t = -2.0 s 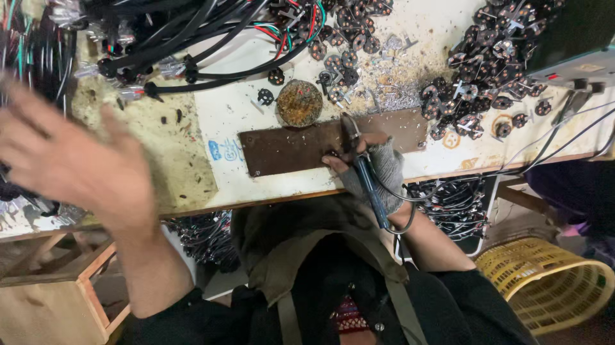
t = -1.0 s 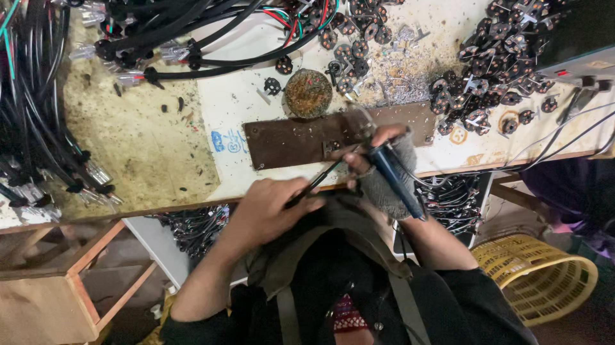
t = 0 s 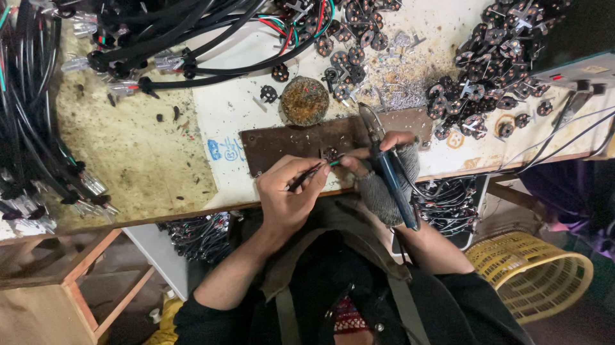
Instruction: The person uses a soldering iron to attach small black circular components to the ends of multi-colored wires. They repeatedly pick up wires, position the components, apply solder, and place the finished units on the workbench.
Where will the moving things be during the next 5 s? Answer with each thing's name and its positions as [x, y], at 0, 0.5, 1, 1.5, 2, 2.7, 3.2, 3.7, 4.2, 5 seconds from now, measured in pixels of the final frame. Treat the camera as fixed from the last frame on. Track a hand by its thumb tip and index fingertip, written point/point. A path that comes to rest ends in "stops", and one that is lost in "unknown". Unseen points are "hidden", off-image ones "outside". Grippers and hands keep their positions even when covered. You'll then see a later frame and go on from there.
blue-handled soldering iron: [387, 167] [383, 171] [375, 167] [372, 186] [371, 200] [374, 197] [369, 203] [372, 202] [380, 196] [349, 195]
black cable with colored wires: [303, 178] [304, 178] [283, 139] [304, 168] [308, 166] [307, 165] [307, 164] [305, 165] stops
left hand: [325, 168]/[320, 161] [328, 171]/[324, 165] [297, 128]/[289, 129] [324, 162]/[317, 161] [326, 162]/[316, 165] [326, 161]/[314, 166] [325, 163]/[314, 166] [325, 163]/[313, 166] [327, 162]/[313, 164] [321, 175]/[315, 161]
right hand: [346, 159]/[382, 146] [343, 159]/[354, 160] [341, 164]/[371, 148] [353, 173]/[371, 162] [357, 181]/[364, 182] [354, 179]/[360, 176] [360, 184]/[367, 179] [357, 178]/[364, 181] [362, 177]/[373, 172] [334, 186]/[343, 187]

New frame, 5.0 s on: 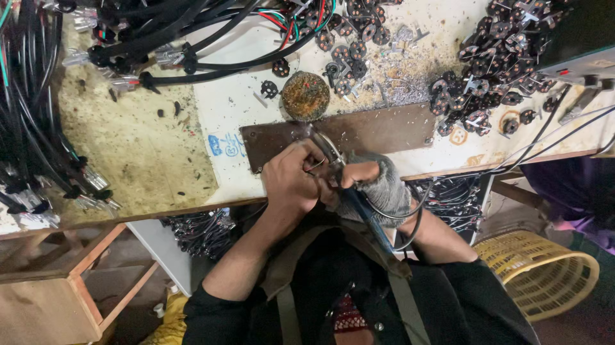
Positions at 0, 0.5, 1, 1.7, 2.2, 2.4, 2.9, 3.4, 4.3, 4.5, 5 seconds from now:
blue-handled soldering iron: [352, 195] [369, 176] [375, 170] [368, 178] [361, 181] [370, 177] [382, 185] [375, 195] [373, 196] [367, 203] [366, 204]
left hand: [324, 174]/[318, 160] [325, 162]/[322, 157] [328, 161]/[327, 160] [324, 155]/[320, 160] [338, 166]/[342, 169] [324, 163]/[319, 165] [331, 154]/[322, 157] [332, 154]/[321, 155] [329, 154]/[317, 156] stops
right hand: [337, 186]/[346, 187] [339, 161]/[339, 160] [339, 159]/[371, 148] [333, 174]/[367, 158] [337, 174]/[359, 158] [340, 169]/[366, 154] [358, 167]/[371, 156] [359, 182]/[367, 175] [354, 180]/[362, 175] [349, 184]/[353, 181] [352, 178]/[353, 183]

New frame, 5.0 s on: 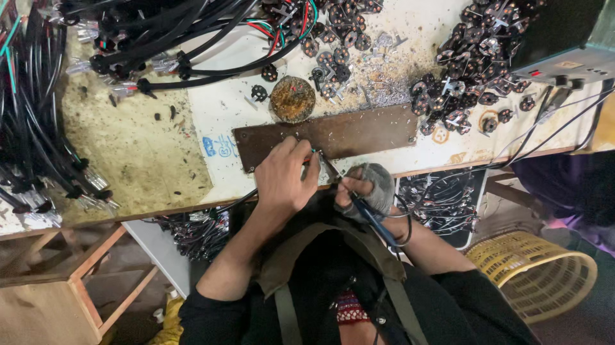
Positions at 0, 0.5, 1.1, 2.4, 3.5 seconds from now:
blue-handled soldering iron: [359, 203] [364, 197] [364, 201] [370, 203] [435, 61]
black cable with colored wires: [306, 167] [307, 169] [309, 169] [310, 168] [313, 154]
right hand: [344, 178]/[346, 183] [346, 181]/[349, 178] [345, 185]/[353, 178] [358, 177]/[362, 178] [431, 16]/[458, 3]

